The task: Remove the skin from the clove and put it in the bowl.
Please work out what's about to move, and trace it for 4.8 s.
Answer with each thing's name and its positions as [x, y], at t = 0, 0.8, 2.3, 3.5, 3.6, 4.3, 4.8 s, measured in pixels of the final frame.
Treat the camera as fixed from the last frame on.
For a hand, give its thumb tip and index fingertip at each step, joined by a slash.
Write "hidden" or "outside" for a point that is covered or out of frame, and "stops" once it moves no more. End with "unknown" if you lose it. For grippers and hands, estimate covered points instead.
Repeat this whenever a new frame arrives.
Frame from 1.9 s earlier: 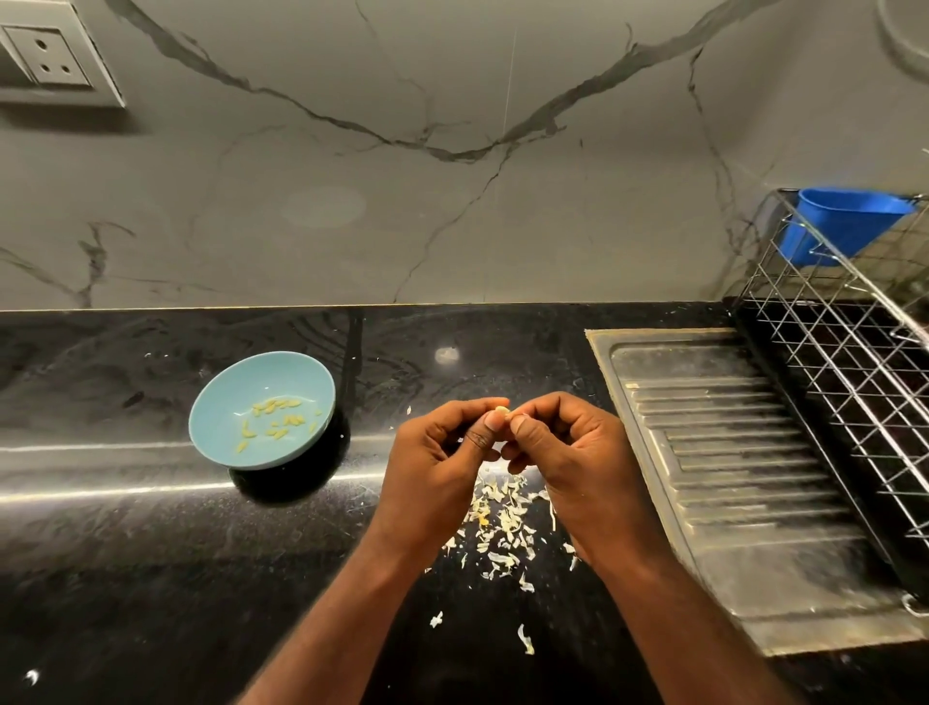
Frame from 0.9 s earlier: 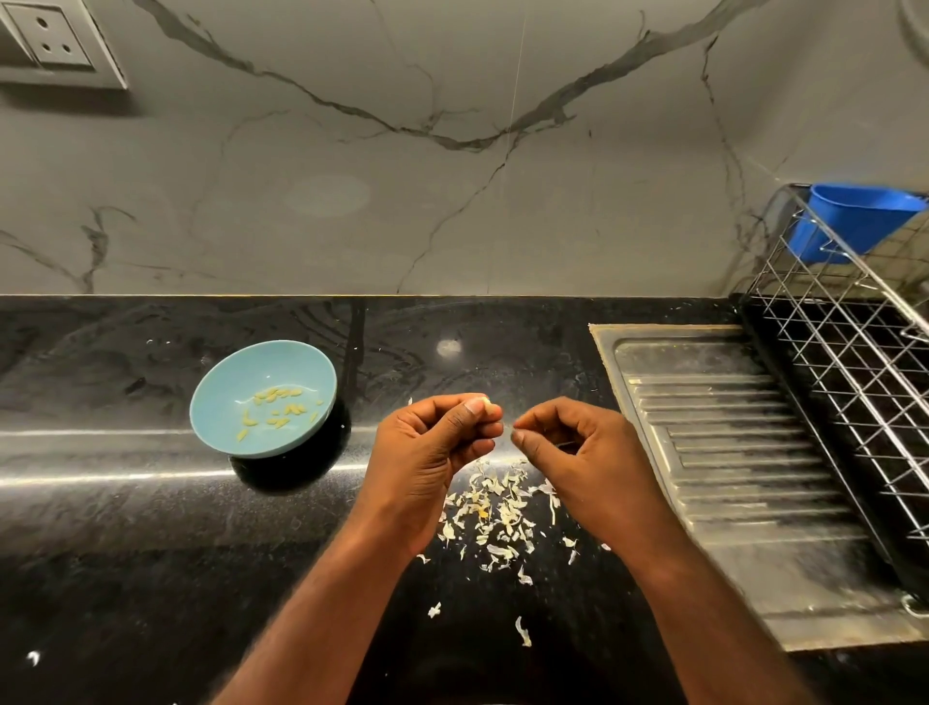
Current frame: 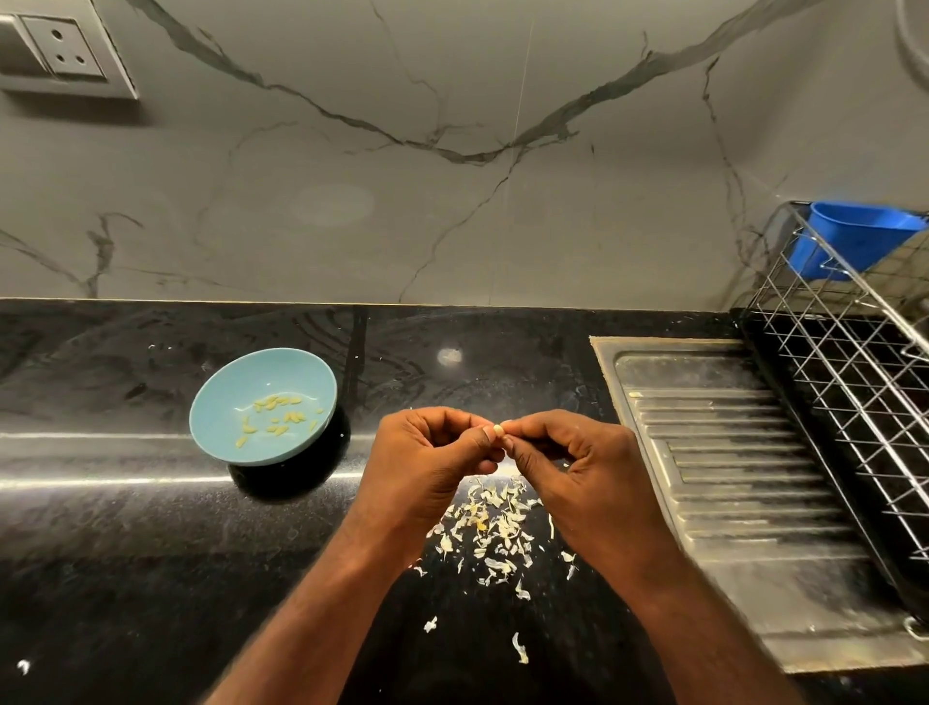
small yellowish garlic clove: [498, 430] [480, 429] [524, 380] [485, 404] [486, 404] [490, 400] [490, 412]
left hand: [501, 431]/[498, 438] [483, 432]/[480, 434] [455, 397]/[468, 418] [487, 405]/[489, 408] [487, 406]/[489, 409] [489, 407]/[497, 403] [493, 416]/[494, 417]
right hand: [501, 444]/[496, 427] [484, 439]/[477, 430] [533, 386]/[520, 374] [497, 403]/[490, 395] [498, 403]/[489, 394] [502, 403]/[498, 396] [496, 409]/[489, 409]

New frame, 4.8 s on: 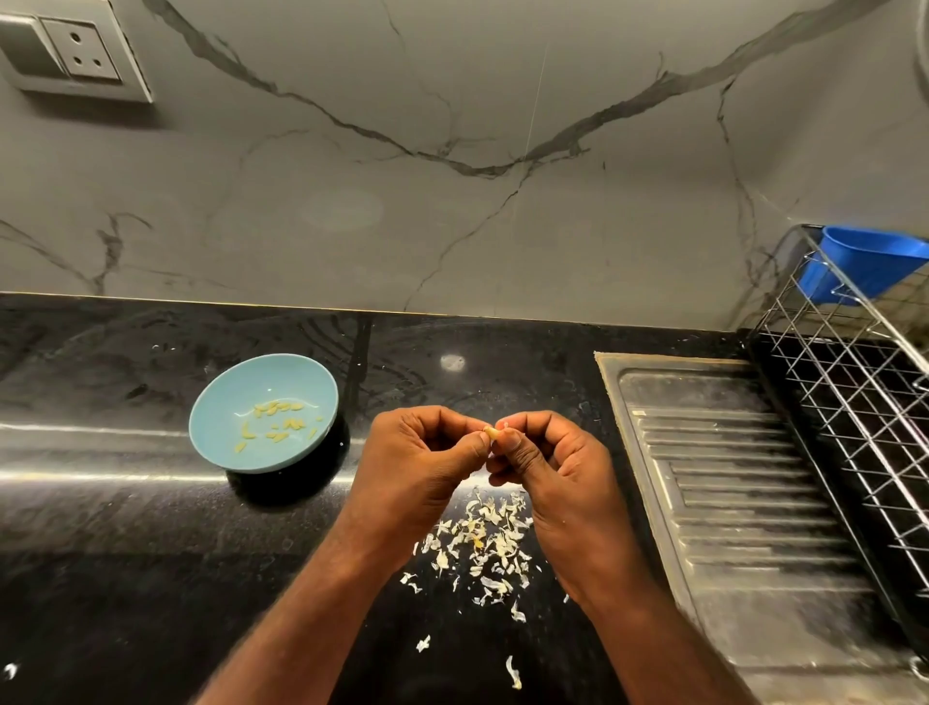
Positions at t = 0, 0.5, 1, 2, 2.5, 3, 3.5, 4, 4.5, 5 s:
small yellowish garlic clove: [492, 433] [494, 430] [515, 431] [501, 440] [503, 441] [503, 447] [508, 442] [498, 445] [491, 433] hidden
left hand: [495, 437]/[495, 439] [491, 434]/[488, 446] [485, 462]/[473, 482] [500, 444]/[500, 443] [508, 452]/[503, 446] [507, 463]/[502, 450] [506, 453]/[511, 447] [500, 450]/[501, 450] [490, 438]/[501, 432] [497, 440]/[506, 437]
right hand: [498, 431]/[491, 431] [510, 422]/[483, 434] [524, 432]/[505, 436] [507, 445]/[502, 436] [508, 445]/[503, 438] [505, 445]/[501, 446] [503, 442]/[506, 448] [501, 443]/[504, 450] [512, 449]/[513, 450] [498, 446]/[496, 445]

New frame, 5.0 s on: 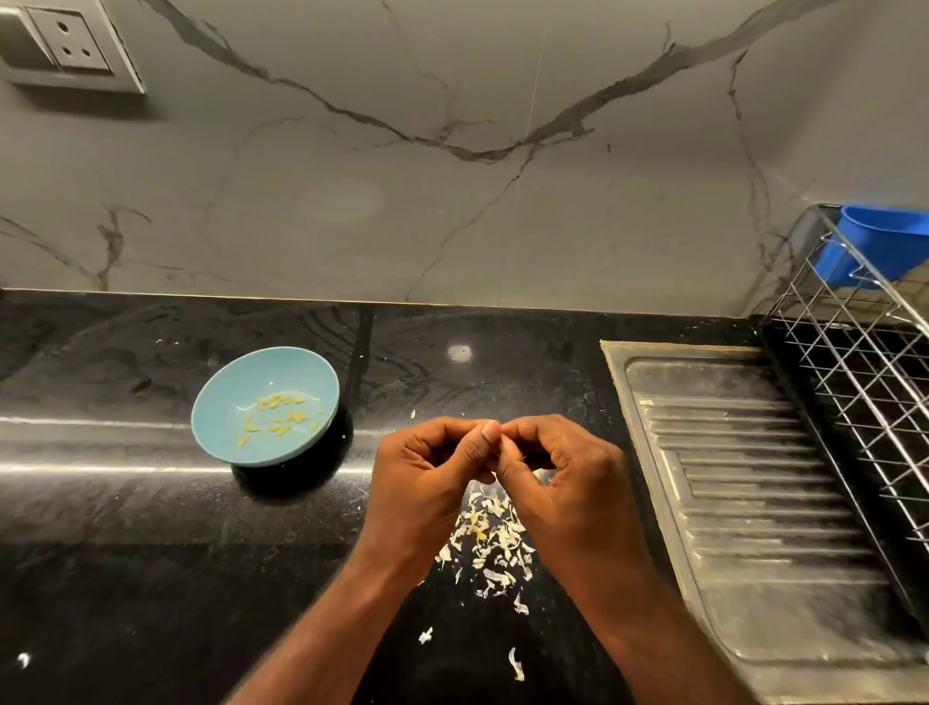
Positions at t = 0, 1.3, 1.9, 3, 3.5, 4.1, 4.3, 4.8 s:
left hand: [494, 434]/[503, 430] [496, 439]/[518, 437] [490, 441]/[507, 439] [487, 453]/[495, 442] [492, 450]/[498, 439] [497, 446]/[502, 426] [479, 437]/[492, 429] [480, 433]/[494, 421]
right hand: [495, 440]/[492, 439] [495, 444]/[506, 459] [498, 449]/[502, 444] [494, 443]/[489, 451] [492, 444]/[488, 455] [493, 436]/[499, 440] [493, 437]/[498, 446] [502, 439]/[493, 438]

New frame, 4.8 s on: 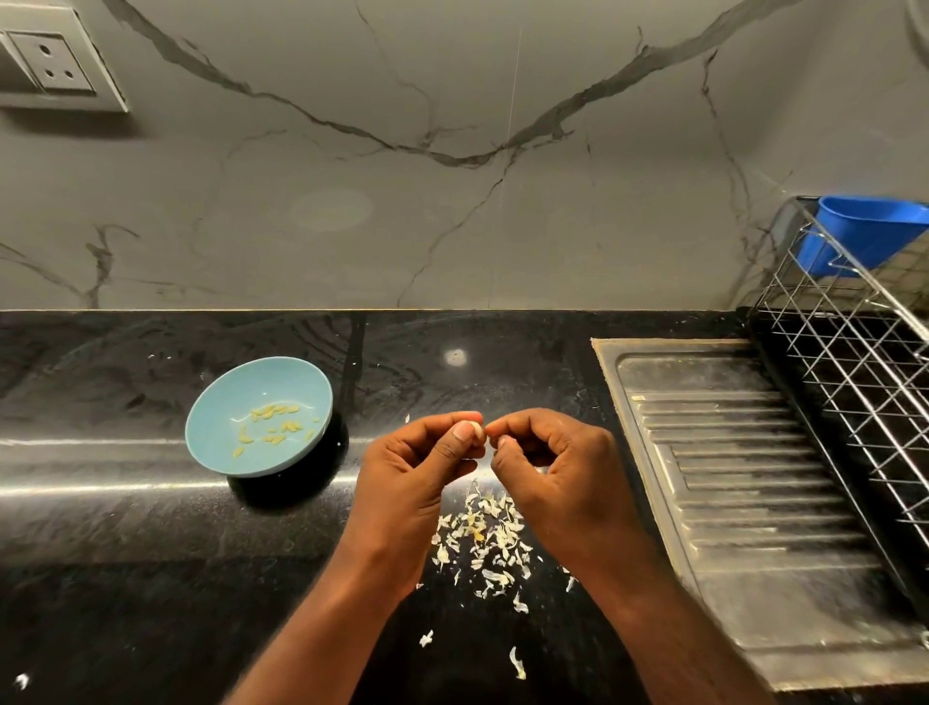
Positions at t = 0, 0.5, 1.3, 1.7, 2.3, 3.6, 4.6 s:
small yellowish garlic clove: [479, 430] [485, 430] [470, 434] [435, 443] hidden hidden hidden
left hand: [470, 432]/[483, 420] [478, 435]/[489, 415] [462, 431]/[478, 428] [428, 440]/[443, 439] [311, 461]/[314, 452] [450, 490]/[456, 480] [384, 466]/[396, 459]
right hand: [492, 438]/[482, 436] [483, 434]/[480, 441] [471, 434]/[462, 438] [433, 446]/[421, 454] [287, 403]/[297, 429] [479, 450]/[491, 460] [474, 430]/[470, 439]

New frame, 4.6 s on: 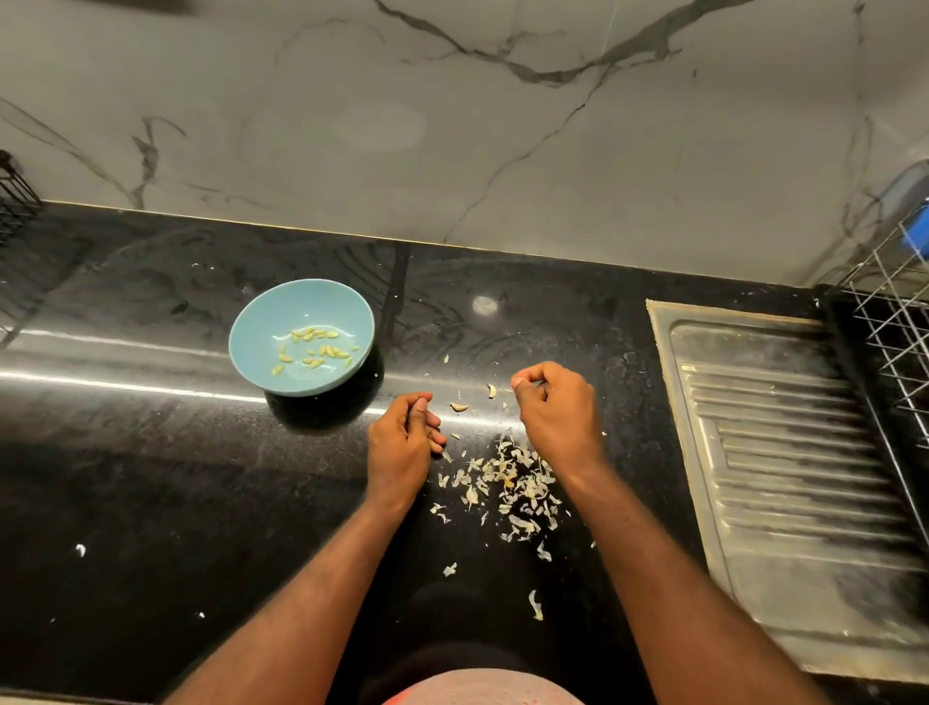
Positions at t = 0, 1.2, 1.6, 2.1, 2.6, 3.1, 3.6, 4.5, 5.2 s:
small whitish garlic clove: hidden [520, 412] [538, 402] [575, 386] [570, 389] [560, 385] [557, 383] [541, 367] [475, 468]
left hand: [421, 403]/[434, 397] [517, 424]/[518, 406] [535, 416]/[537, 394] [567, 394]/[571, 376] [564, 392]/[571, 375] [548, 389]/[562, 378] [548, 384]/[563, 370] [527, 371]/[548, 350] [475, 400]/[523, 419]
right hand: [518, 379]/[513, 388] [526, 415]/[525, 405] [539, 409]/[536, 408] [563, 387]/[574, 394] [562, 397]/[567, 396] [559, 385]/[555, 388] [566, 379]/[561, 385] [594, 365]/[581, 389] [538, 442]/[549, 444]

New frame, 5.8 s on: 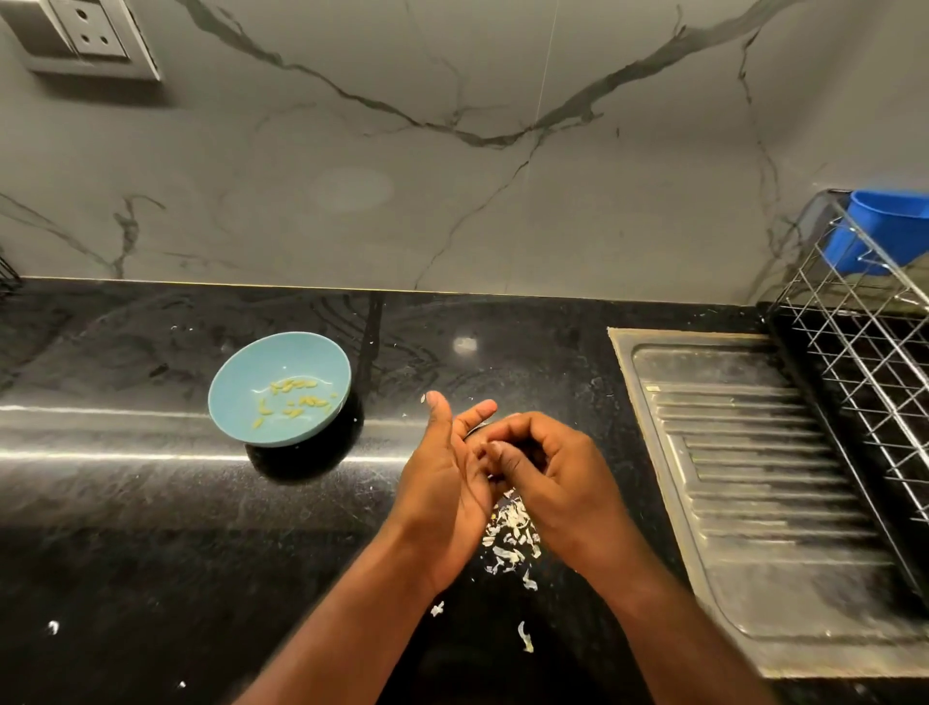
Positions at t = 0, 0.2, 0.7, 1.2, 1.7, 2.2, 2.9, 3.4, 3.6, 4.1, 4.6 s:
small whitish garlic clove: [495, 437] [513, 411] [509, 413] [504, 418] [508, 421] [492, 425] [501, 414] [505, 412] [513, 412] [526, 407] [512, 411]
left hand: [443, 392]/[502, 404] [504, 424]/[512, 415] [511, 423]/[518, 420] [516, 424]/[507, 428] [513, 428]/[515, 431] [504, 436]/[500, 439] [507, 416]/[507, 424] [512, 425]/[514, 426] [517, 420]/[515, 421] [515, 413]/[517, 382] [507, 410]/[516, 411]
right hand: [492, 446]/[480, 444] [516, 417]/[516, 406] [516, 434]/[510, 414] [510, 434]/[504, 415] [512, 438]/[511, 419] [498, 439]/[492, 424] [503, 429]/[500, 407] [508, 429]/[504, 410] [517, 423]/[516, 412] [540, 413]/[530, 401] [514, 421]/[513, 416]

